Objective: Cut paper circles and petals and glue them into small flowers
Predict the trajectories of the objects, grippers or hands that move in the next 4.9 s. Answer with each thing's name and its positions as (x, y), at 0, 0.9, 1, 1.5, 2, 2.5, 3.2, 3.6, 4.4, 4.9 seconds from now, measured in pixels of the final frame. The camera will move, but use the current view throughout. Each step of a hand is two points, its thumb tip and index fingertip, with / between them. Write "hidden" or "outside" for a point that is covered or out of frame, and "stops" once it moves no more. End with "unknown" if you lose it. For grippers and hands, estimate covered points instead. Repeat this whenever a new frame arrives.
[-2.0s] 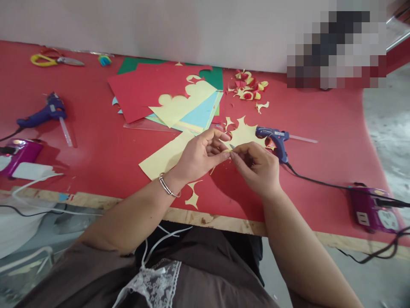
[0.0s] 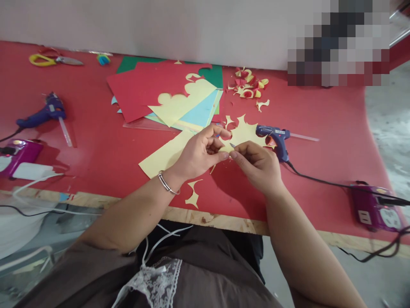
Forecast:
left hand: (232, 156)/(229, 140) (227, 156)/(226, 159) (228, 154)/(227, 157) (234, 137)/(225, 136) (236, 138)/(227, 143) (233, 143)/(230, 147) (232, 146)/(229, 149) (234, 149)/(231, 149) (234, 148)/(230, 149) (230, 149)/(232, 149)
right hand: (231, 153)/(235, 159) (226, 157)/(231, 164) (226, 156)/(231, 163) (238, 148)/(238, 151) (234, 154)/(227, 150) (233, 151)/(231, 151) (232, 152)/(230, 153) (231, 151)/(235, 154) (233, 148)/(234, 151) (233, 148)/(235, 152)

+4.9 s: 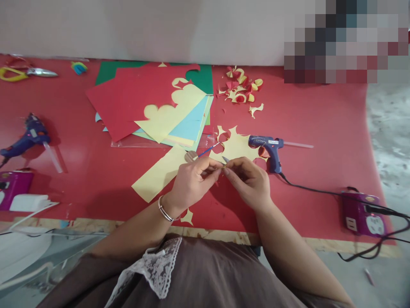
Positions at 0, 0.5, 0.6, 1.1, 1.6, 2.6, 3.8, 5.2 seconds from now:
small red paper petal: hidden hidden hidden hidden hidden (215, 165) (219, 173) (220, 166)
left hand: (221, 170)/(223, 170) (223, 174)/(224, 173) (225, 174)/(224, 171) (225, 174)/(222, 173) (227, 180)/(222, 174) (207, 166)/(209, 170) (219, 169)/(211, 163) (221, 170)/(208, 164)

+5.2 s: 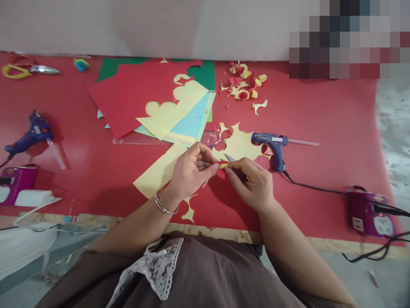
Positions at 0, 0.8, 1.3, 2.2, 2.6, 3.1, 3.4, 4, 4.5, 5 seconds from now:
blue hot glue gun: (273, 142) (273, 142) (273, 142) (273, 142) (273, 142) (273, 142) (272, 141) (278, 142) (270, 141) (260, 145)
small red paper petal: (222, 163) (220, 161) (223, 161) (224, 163) (224, 167) (229, 163) (226, 160) (224, 159) (218, 153) (219, 153)
left hand: (223, 167)/(210, 161) (221, 164)/(207, 162) (225, 161)/(210, 158) (231, 170)/(214, 161) (226, 173)/(216, 164) (228, 171)/(226, 168) (224, 167)/(222, 165) (221, 165)/(220, 163) (215, 160)/(215, 156) (214, 159)/(215, 156)
right hand: (227, 169)/(225, 172) (227, 167)/(227, 171) (229, 167)/(231, 174) (228, 168)/(229, 175) (232, 165)/(231, 172) (251, 157)/(250, 162) (270, 150)/(279, 150) (275, 151)/(293, 150) (267, 155)/(286, 153) (256, 158)/(273, 160)

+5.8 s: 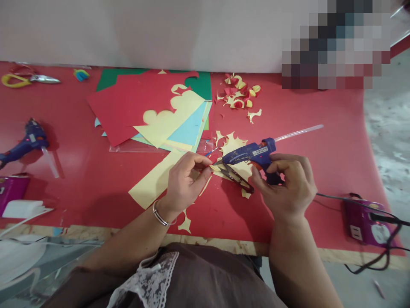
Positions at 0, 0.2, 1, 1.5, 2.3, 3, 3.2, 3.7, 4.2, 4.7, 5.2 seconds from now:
blue hot glue gun: (254, 154) (254, 153) (254, 153) (255, 152) (269, 145) (278, 149) (275, 148) (277, 151) stops
small yellow paper petal: (215, 168) (214, 168) (213, 167) (213, 166) (213, 167) (215, 171) (215, 173) (219, 175) stops
small red paper petal: (214, 161) (214, 160) (213, 159) (212, 160) (213, 161) (214, 167) (215, 169) (218, 171) stops
left hand: (210, 168)/(210, 166) (210, 168)/(210, 166) (210, 167)/(209, 165) (213, 166)/(206, 164) (213, 167)/(209, 165) (218, 175)/(210, 171) (219, 176)/(210, 173) (222, 177)/(213, 170) (227, 178)/(219, 172) (226, 174)/(218, 176) (225, 173)/(216, 172)
right hand: (253, 167)/(267, 174) (254, 167)/(267, 174) (254, 167)/(267, 176) (255, 167)/(268, 177) (268, 160)/(279, 166) (279, 156)/(289, 161) (267, 157)/(272, 162) (224, 177)/(226, 181) stops

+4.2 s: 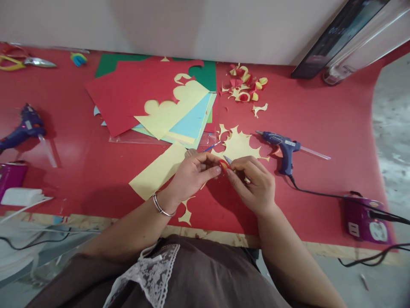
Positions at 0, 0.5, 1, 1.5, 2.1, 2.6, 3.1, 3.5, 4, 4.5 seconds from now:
left hand: (231, 171)/(222, 166) (231, 167)/(221, 170) (229, 167)/(219, 165) stops
right hand: (229, 170)/(230, 176) (229, 171)/(228, 175) (228, 171)/(228, 176) (221, 174)/(223, 173) (225, 172)/(226, 175) (223, 173)/(223, 175) (223, 174)/(223, 175) (224, 173)/(223, 175) (227, 172)/(225, 176) (228, 170)/(225, 175)

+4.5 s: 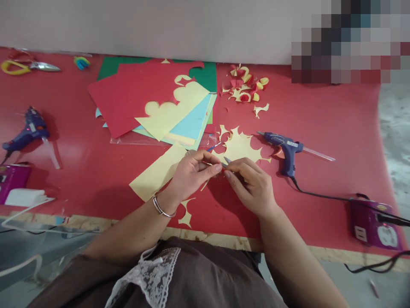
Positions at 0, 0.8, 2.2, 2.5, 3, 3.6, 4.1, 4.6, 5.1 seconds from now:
left hand: (227, 166)/(220, 166) (225, 168)/(215, 155) (223, 168)/(221, 174) (224, 170)/(223, 172) (223, 169)/(218, 174) (224, 166)/(216, 169) (226, 167)/(217, 170) (223, 163)/(215, 169) (226, 169)/(219, 170)

